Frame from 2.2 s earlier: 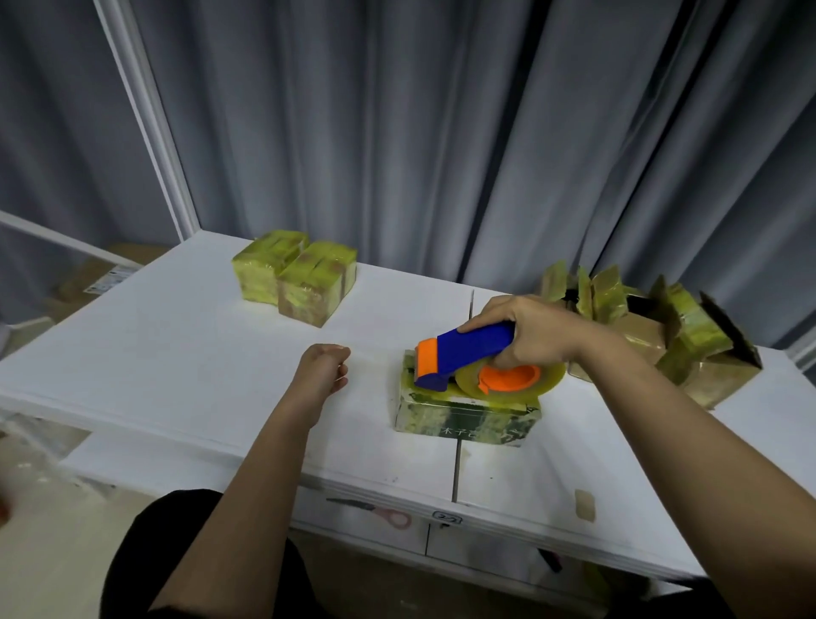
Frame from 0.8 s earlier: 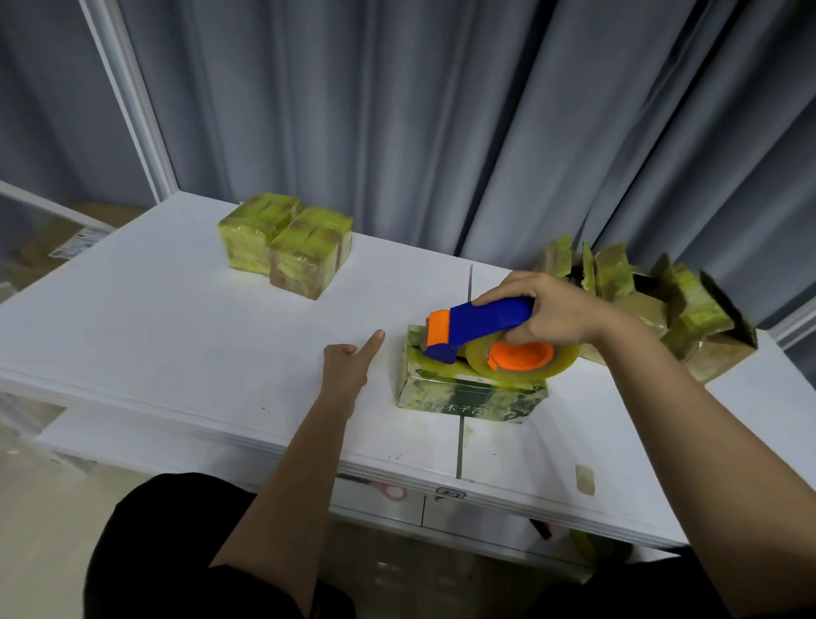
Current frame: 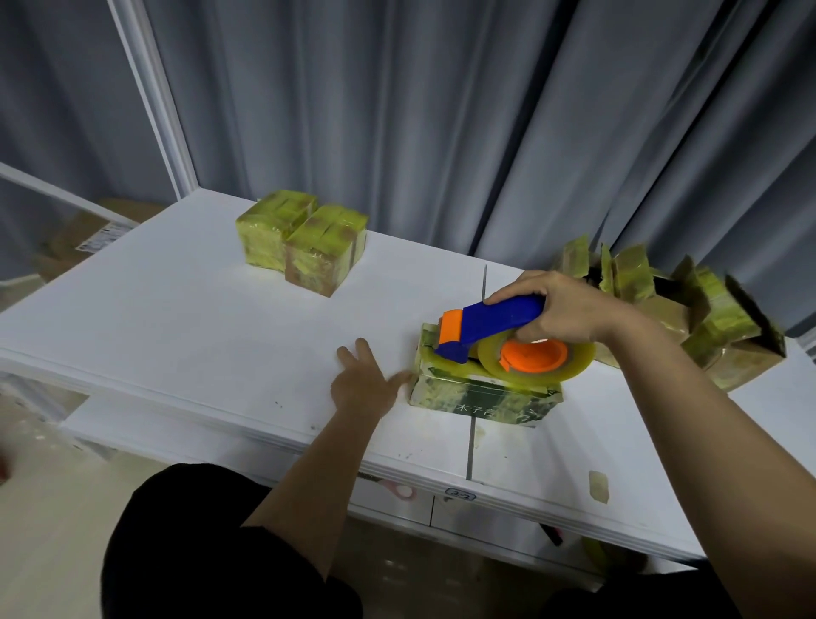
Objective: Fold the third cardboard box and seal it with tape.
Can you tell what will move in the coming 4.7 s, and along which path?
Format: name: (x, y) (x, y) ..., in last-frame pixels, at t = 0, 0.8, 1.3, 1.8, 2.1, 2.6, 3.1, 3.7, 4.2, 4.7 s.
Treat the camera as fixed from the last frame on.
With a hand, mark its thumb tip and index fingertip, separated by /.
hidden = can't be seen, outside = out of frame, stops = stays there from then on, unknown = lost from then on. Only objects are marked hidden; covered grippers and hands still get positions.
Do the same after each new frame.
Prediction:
blue and orange tape dispenser: (515, 340) (511, 339) (513, 336) (539, 342) (537, 344) (529, 347) (602, 363) (631, 380) (627, 397) (646, 409)
left hand: (404, 361)/(358, 347) (477, 395)/(436, 307) (471, 388)/(457, 326) (464, 392)/(456, 325) (466, 395)/(463, 331) (454, 391)/(463, 323) (449, 389)/(459, 318) (448, 389)/(461, 321) (463, 396)/(476, 336) (458, 397)/(472, 336)
right hand: (513, 336)/(484, 300) (502, 340)/(478, 292) (519, 333)/(481, 294) (549, 347)/(513, 295) (520, 338)/(503, 303) (518, 343)/(477, 315) (609, 372)/(558, 325) (642, 387)/(595, 336) (630, 397)/(595, 347) (648, 409)/(611, 365)

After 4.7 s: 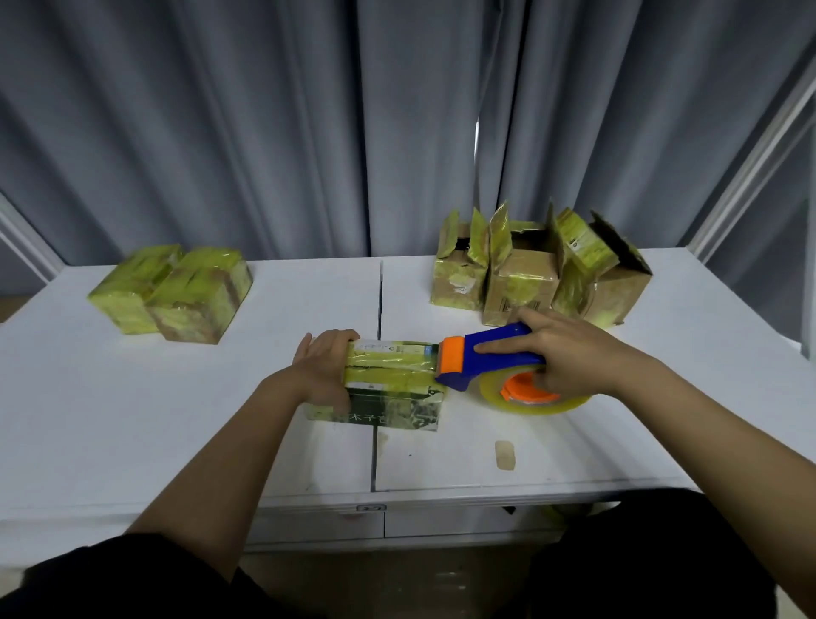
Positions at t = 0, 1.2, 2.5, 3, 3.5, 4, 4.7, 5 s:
green printed cardboard box: (380, 382) (381, 382) (360, 375) (361, 376) (357, 376) (337, 381) (329, 382) (328, 383)
blue and orange tape dispenser: (513, 371) (511, 385) (562, 395) (528, 398) (497, 398) (497, 398) (540, 359) (500, 375)
left hand: (353, 410)/(358, 343) (366, 361)/(359, 325) (400, 347)/(393, 334) (406, 348)/(406, 324) (435, 372)/(416, 346) (415, 373)/(404, 345) (405, 377)/(395, 347) (403, 370)/(394, 344)
right hand: (516, 370)/(471, 338) (521, 383)/(480, 336) (552, 396)/(516, 344) (514, 381)/(474, 365) (479, 383)/(460, 367) (470, 391)/(460, 368) (528, 365)/(492, 334) (480, 405)/(471, 367)

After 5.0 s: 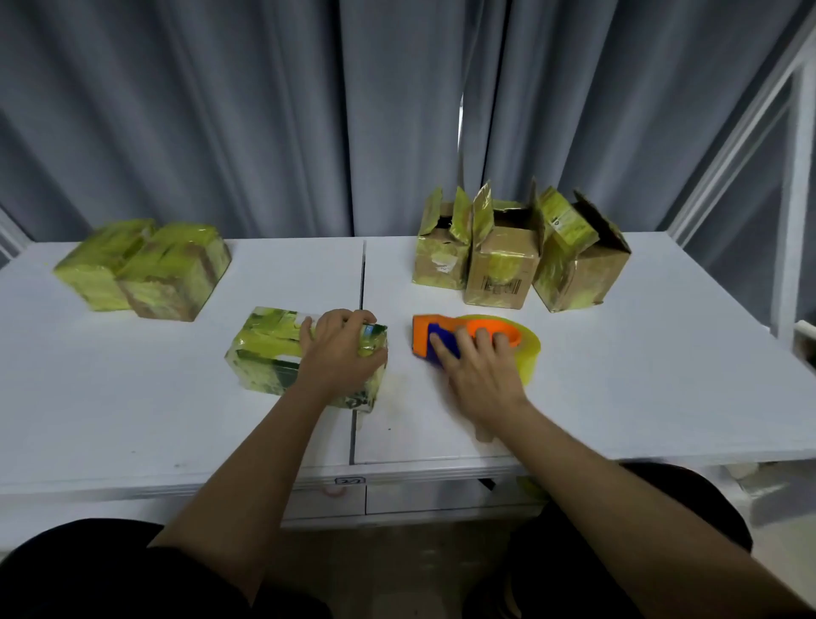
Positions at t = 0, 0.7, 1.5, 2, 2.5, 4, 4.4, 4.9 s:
green printed cardboard box: (306, 356) (310, 356) (344, 354) (367, 328) (368, 328) (360, 329) stops
blue and orange tape dispenser: (479, 347) (468, 361) (468, 361) (466, 358) (472, 347) (430, 346) (427, 352) (432, 344)
left hand: (382, 344)/(373, 318) (330, 337)/(354, 293) (305, 311)/(275, 294) (355, 369)/(348, 325) (371, 337)/(357, 287) (335, 271)/(339, 284) (313, 308)/(322, 316) (303, 296)/(308, 306)
right hand: (460, 379)/(451, 342) (365, 337)/(389, 322) (359, 359)/(378, 352) (445, 348)/(475, 326) (450, 355)/(464, 299) (425, 349)/(421, 297) (422, 334)/(420, 312) (416, 333)/(406, 311)

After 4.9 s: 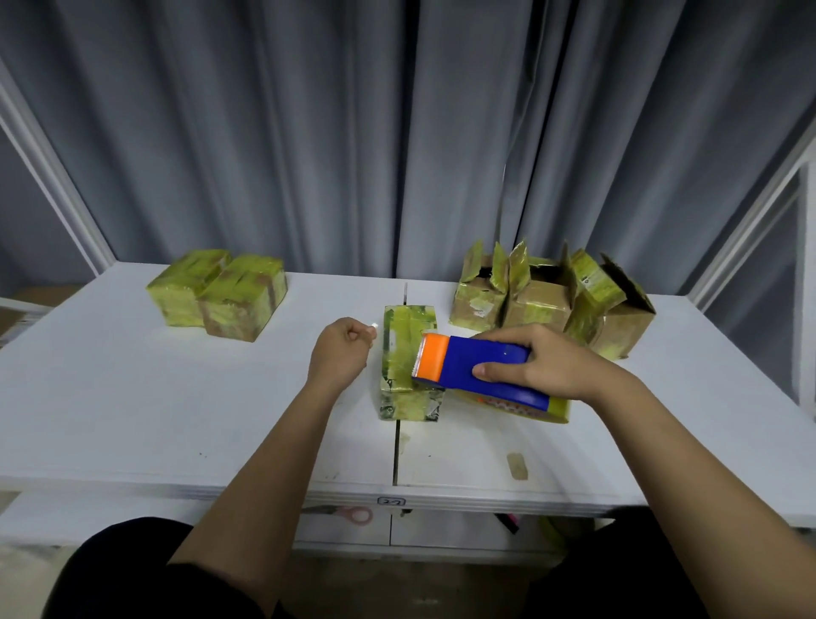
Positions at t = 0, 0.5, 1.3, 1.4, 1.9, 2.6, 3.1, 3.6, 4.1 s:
blue and orange tape dispenser: (492, 375) (494, 373) (482, 367) (480, 367) (479, 366) (473, 367) (475, 368) (479, 371) (480, 378)
left hand: (369, 328)/(371, 337) (382, 322)/(386, 329) (353, 365)/(357, 373) (349, 364)/(352, 375) (357, 367)/(358, 379) (374, 386)/(377, 392) (362, 393)/(367, 380) (434, 413)/(408, 335) (440, 401)/(415, 343)
right hand: (475, 366)/(464, 347) (477, 361)/(471, 343) (436, 352)/(445, 344) (436, 350)/(444, 344) (438, 353)/(446, 347) (431, 353)/(442, 346) (433, 354)/(445, 347) (441, 353)/(446, 346) (459, 358)/(464, 349)

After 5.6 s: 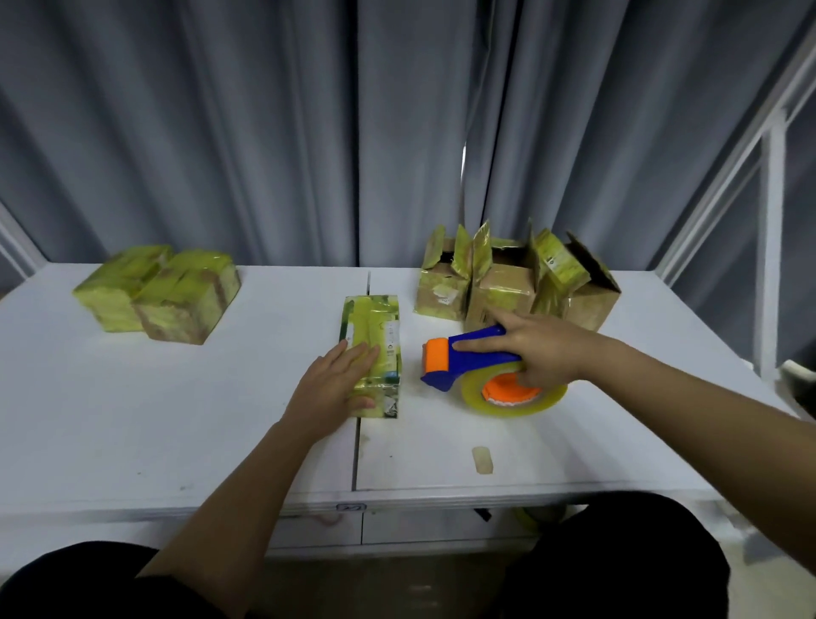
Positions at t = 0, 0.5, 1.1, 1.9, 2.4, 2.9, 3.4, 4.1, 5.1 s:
green printed cardboard box: (372, 355) (376, 350) (377, 350) (377, 351) (379, 348) (375, 349) (373, 349) (357, 356) (355, 356)
blue and orange tape dispenser: (495, 371) (490, 404) (466, 408) (459, 404) (458, 408) (470, 404) (480, 386) (471, 393) (471, 393)
left hand: (374, 400)/(372, 343) (362, 387)/(375, 340) (359, 392)/(376, 340) (367, 402)/(376, 345) (388, 411)/(374, 349) (380, 406)/(366, 355) (381, 405)/(368, 351) (390, 414)/(368, 351) (357, 389)/(344, 338)
right hand: (505, 371)/(452, 335) (495, 397)/(447, 350) (458, 395)/(427, 374) (455, 387)/(414, 366) (447, 399)/(430, 366) (455, 387)/(416, 377) (471, 362)/(427, 347) (407, 371)/(397, 355) (391, 400)/(390, 360)

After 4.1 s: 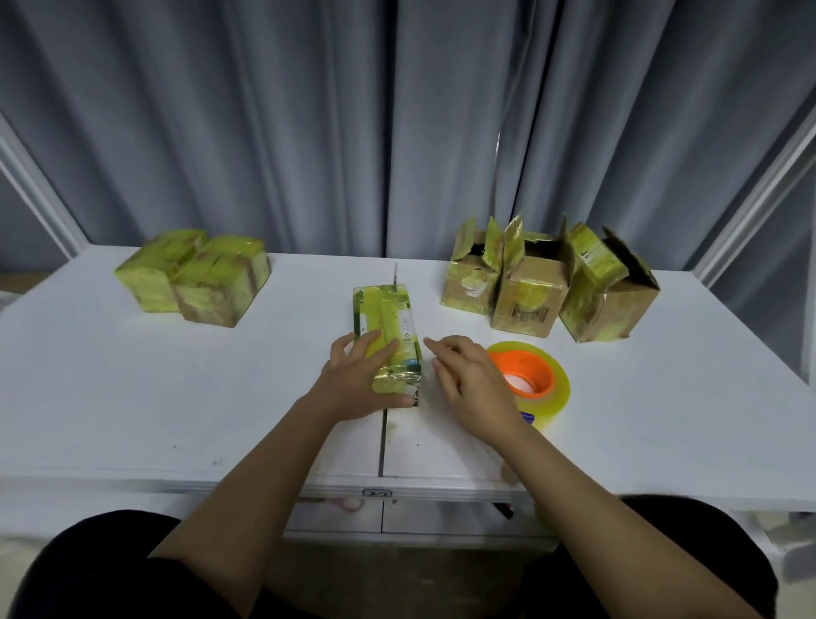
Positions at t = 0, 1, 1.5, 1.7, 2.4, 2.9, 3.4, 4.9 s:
green printed cardboard box: (388, 342) (385, 343) (384, 342) (385, 343) (390, 336) (393, 339) (362, 345) (393, 340)
blue and orange tape dispenser: (513, 385) (513, 385) (513, 385) (513, 385) (513, 385) (513, 385) (513, 385) (486, 360)
left hand: (419, 402)/(397, 339) (385, 375)/(374, 325) (395, 369)/(360, 341) (387, 344)/(359, 336) (373, 347)/(329, 330) (382, 370)/(337, 339) (322, 361)/(323, 359) (404, 350)/(388, 341)
right hand: (438, 359)/(427, 343) (419, 388)/(419, 348) (416, 382)/(403, 379) (409, 373)/(419, 383) (394, 365)/(382, 350) (435, 356)/(403, 331) (390, 357)/(406, 298) (477, 373)/(483, 323)

